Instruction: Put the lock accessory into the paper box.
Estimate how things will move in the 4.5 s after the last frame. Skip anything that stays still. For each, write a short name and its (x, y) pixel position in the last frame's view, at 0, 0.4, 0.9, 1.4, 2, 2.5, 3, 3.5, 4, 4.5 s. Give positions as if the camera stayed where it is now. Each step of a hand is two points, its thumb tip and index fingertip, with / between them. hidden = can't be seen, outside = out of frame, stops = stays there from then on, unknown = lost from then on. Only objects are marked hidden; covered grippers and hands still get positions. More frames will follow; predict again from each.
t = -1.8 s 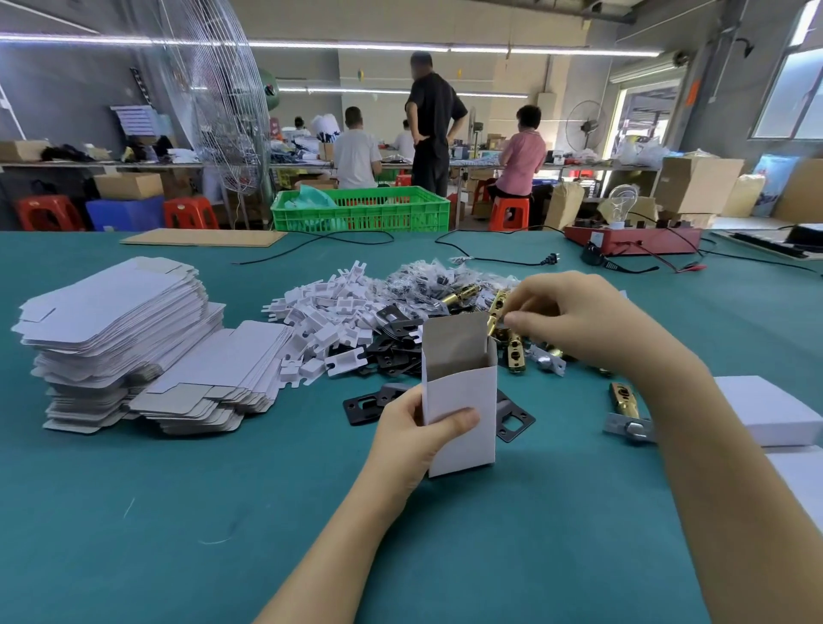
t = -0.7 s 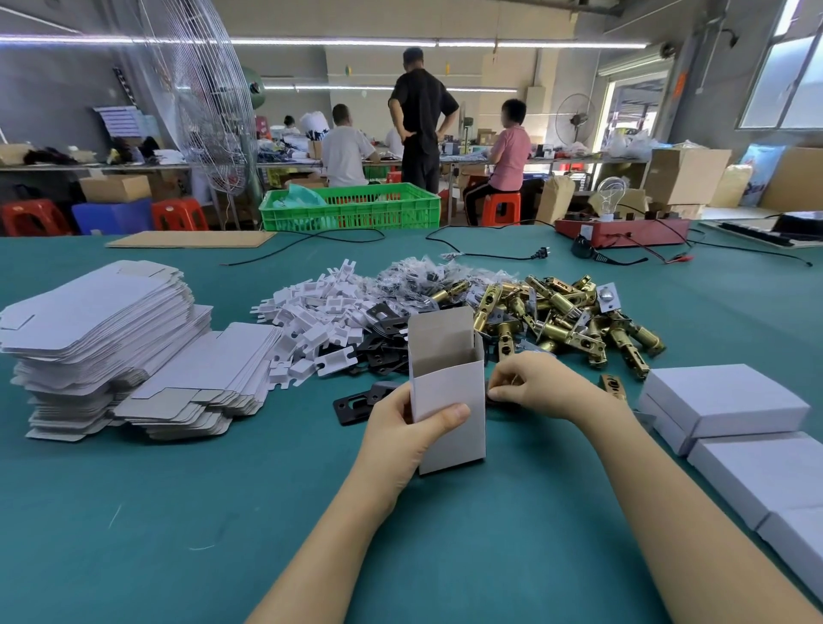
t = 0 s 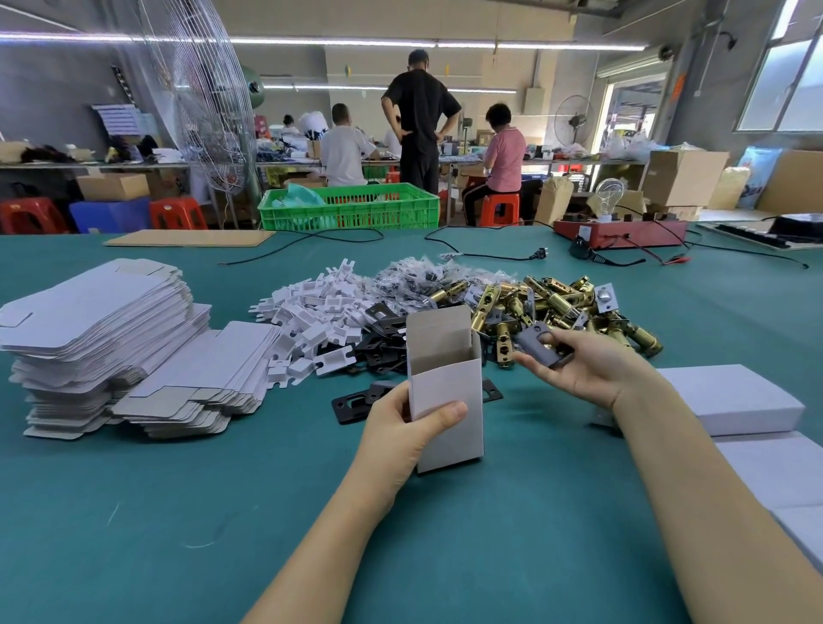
black metal strike plate: (544, 345) (510, 288) (477, 316) (441, 353) (433, 361) (452, 363) (447, 373) (442, 366) (440, 377) hidden
left hand: (464, 404)/(454, 379) (465, 409)/(454, 382) (465, 409)/(454, 382) (465, 410)/(459, 383) (465, 410)/(459, 383) (478, 425)/(471, 387) (479, 423)/(473, 381) stops
right hand: (545, 331)/(534, 338) (516, 269)/(511, 276) (488, 303)/(469, 289) (445, 332)/(435, 327) (435, 349)/(432, 344) (458, 344)/(457, 342) (447, 351)/(444, 352) (450, 344)/(448, 344) (448, 359)/(447, 357) (463, 364)/(450, 361)

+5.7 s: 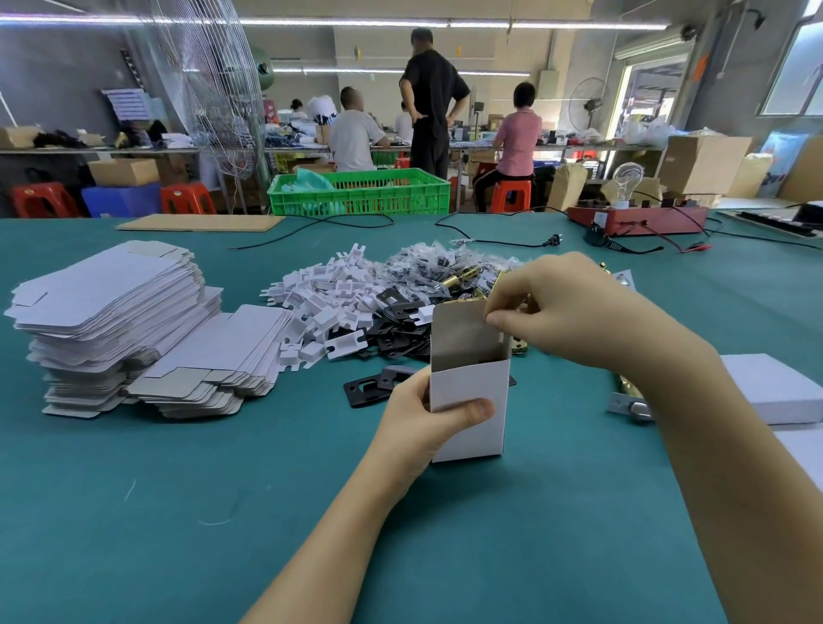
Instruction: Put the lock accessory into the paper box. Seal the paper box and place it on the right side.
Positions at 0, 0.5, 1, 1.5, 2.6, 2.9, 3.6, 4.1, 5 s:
white paper box: (468, 398) (416, 373) (425, 371) (422, 368) (465, 393) stops
small clear bag of screws: hidden hidden hidden (439, 262) (502, 268) (467, 334) (460, 348) (474, 352) (474, 353)
left hand: (494, 406)/(491, 369) (445, 373)/(422, 356) (451, 377)/(434, 355) (448, 371)/(433, 349) (492, 403)/(481, 368) (488, 407)/(483, 374) (490, 400)/(480, 372) (434, 348)/(472, 344) (441, 352)/(466, 330)
right hand: (489, 310)/(486, 322) (535, 316)/(534, 331) (490, 271)/(488, 267) (451, 271)/(434, 260) (521, 260)/(526, 242) (471, 325)/(467, 311) (476, 290)/(480, 295) (508, 337)/(463, 351) (497, 343)/(447, 370)

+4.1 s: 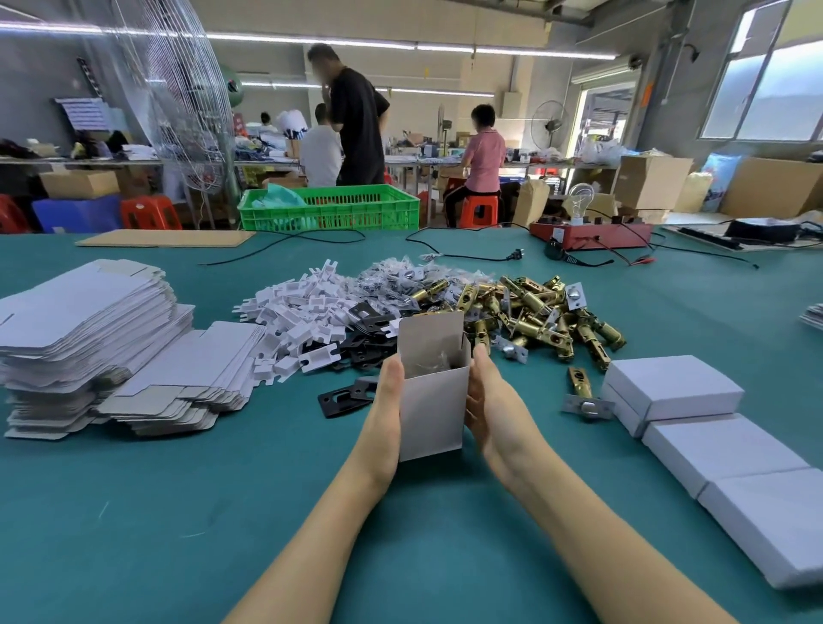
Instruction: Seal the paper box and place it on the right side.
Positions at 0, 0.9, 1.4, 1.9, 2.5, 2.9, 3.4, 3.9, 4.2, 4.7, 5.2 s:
left hand: (401, 358)/(437, 354) (409, 362)/(431, 341) (409, 358)/(426, 344) (424, 368)/(439, 370) (417, 356)/(424, 342) (410, 354)/(415, 339) (408, 357)/(420, 347) (412, 360)/(429, 349) (416, 353)/(435, 344) (415, 362)/(428, 355) (420, 365)/(430, 362)
right hand: (469, 347)/(429, 361) (458, 352)/(415, 379) (458, 350)/(444, 326) (464, 355)/(440, 356) (462, 350)/(434, 353) (454, 355)/(435, 344) (457, 353)/(441, 348) (452, 355)/(449, 357) stops

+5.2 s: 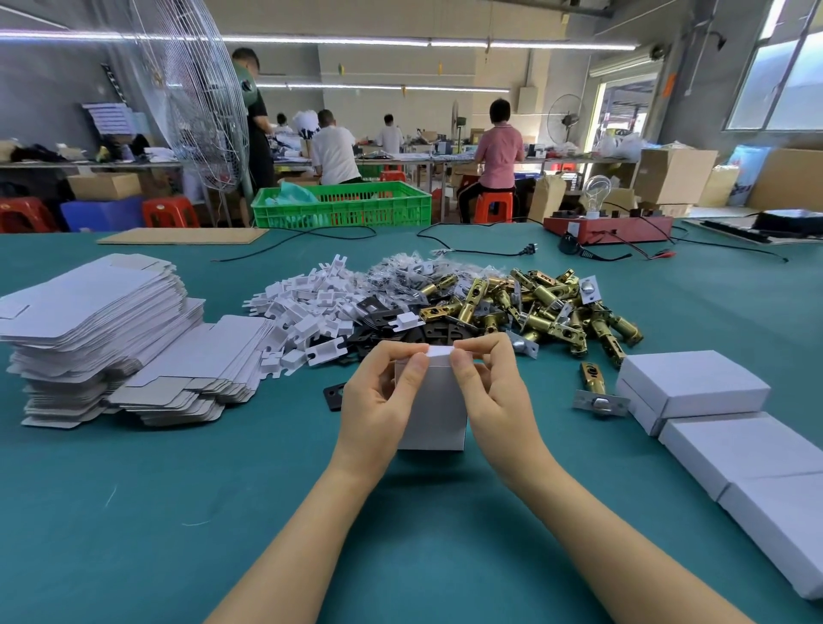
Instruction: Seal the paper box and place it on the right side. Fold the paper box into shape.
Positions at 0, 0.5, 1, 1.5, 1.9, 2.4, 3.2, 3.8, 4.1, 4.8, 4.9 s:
white paper box: (435, 399) (432, 397) (439, 384) (447, 409) (645, 343) (726, 427) (724, 446) (751, 432) stops
white paper box blank: (207, 354) (207, 354) (207, 354) (207, 354) (207, 354) (207, 354) (207, 354) (207, 354) (207, 354) (221, 339) (257, 300)
left hand: (424, 357)/(434, 353) (425, 367)/(433, 356) (423, 379)/(410, 352) (436, 387)/(438, 388) (431, 390)/(439, 404) (429, 388)/(439, 403) (430, 389)/(441, 406) (397, 376)/(412, 373) (213, 341)/(216, 333) (211, 367)/(220, 358) (214, 345)/(223, 333)
right hand: (452, 351)/(452, 352) (451, 368)/(452, 362) (452, 369)/(470, 340) (415, 448)/(445, 362) (594, 359)/(675, 323) (686, 419)/(767, 390) (670, 421)/(752, 385) (512, 389)/(528, 413) stops

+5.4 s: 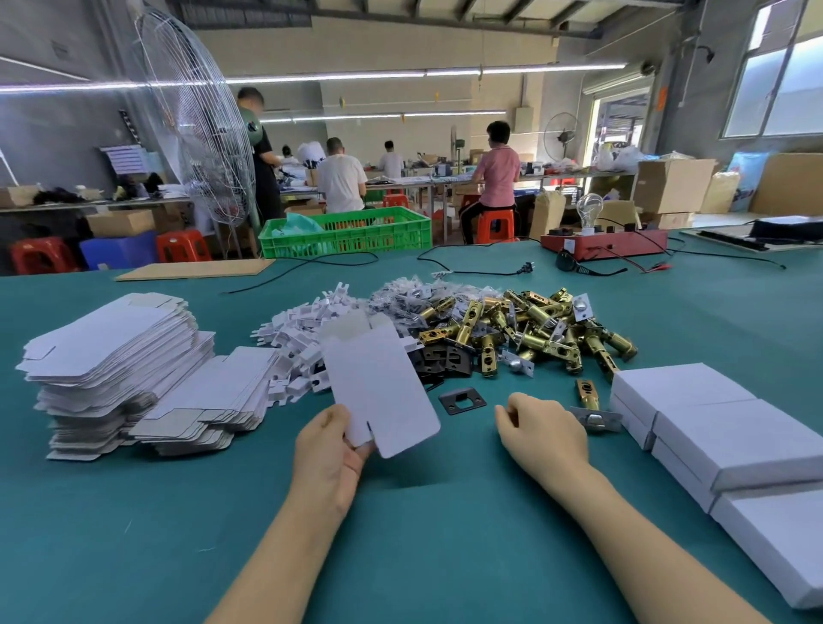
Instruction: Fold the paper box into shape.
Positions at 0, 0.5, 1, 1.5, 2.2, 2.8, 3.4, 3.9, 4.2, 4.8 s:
white paper box blank: (377, 383) (408, 382) (402, 388) (395, 382) (367, 394) (352, 397) (376, 396) (400, 389) (409, 385) (416, 383)
left hand: (344, 410)/(359, 409) (390, 393)/(412, 388) (387, 403)/(378, 381) (390, 400)/(380, 379) (373, 382)/(365, 378) (360, 375)/(351, 368) (422, 405)/(395, 378) (408, 387)/(406, 379) (415, 393)/(409, 369) (430, 400)/(422, 376)
right hand: (503, 397)/(520, 422) (406, 452)/(410, 378) (447, 402)/(446, 385) (451, 396)/(449, 402) (431, 415)/(423, 404) (401, 433)/(388, 406) (398, 429)/(405, 382) (424, 406)/(424, 378) (431, 403)/(431, 369) (441, 391)/(441, 367)

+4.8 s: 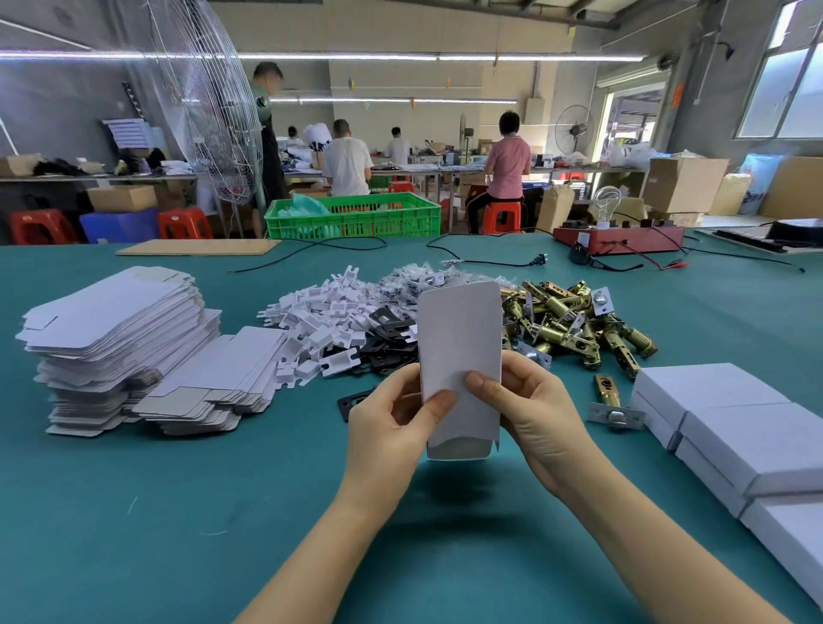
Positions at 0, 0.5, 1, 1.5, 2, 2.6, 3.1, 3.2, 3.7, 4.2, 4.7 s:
white paper box blank: (460, 371) (496, 376) (496, 388) (488, 398) (478, 400) (479, 397) (475, 401) (476, 401) (468, 401) (469, 404) (474, 407)
left hand: (455, 390)/(449, 364) (465, 402)/(454, 374) (458, 393)/(442, 358) (453, 391)/(470, 396) (462, 394)/(449, 346) (470, 394)/(449, 329) (455, 387)/(453, 340) (456, 387)/(455, 346) (442, 384)/(442, 349) (446, 385)/(449, 348) (453, 383)/(455, 347)
right hand: (469, 381)/(466, 356) (424, 379)/(464, 366) (495, 369)/(486, 346) (496, 353)/(495, 335) (483, 356)/(489, 346) (482, 362)/(495, 348) (481, 363)/(490, 347) (482, 356)/(491, 343) (490, 357)/(500, 328) (493, 348)/(480, 350) (498, 341)/(506, 289)

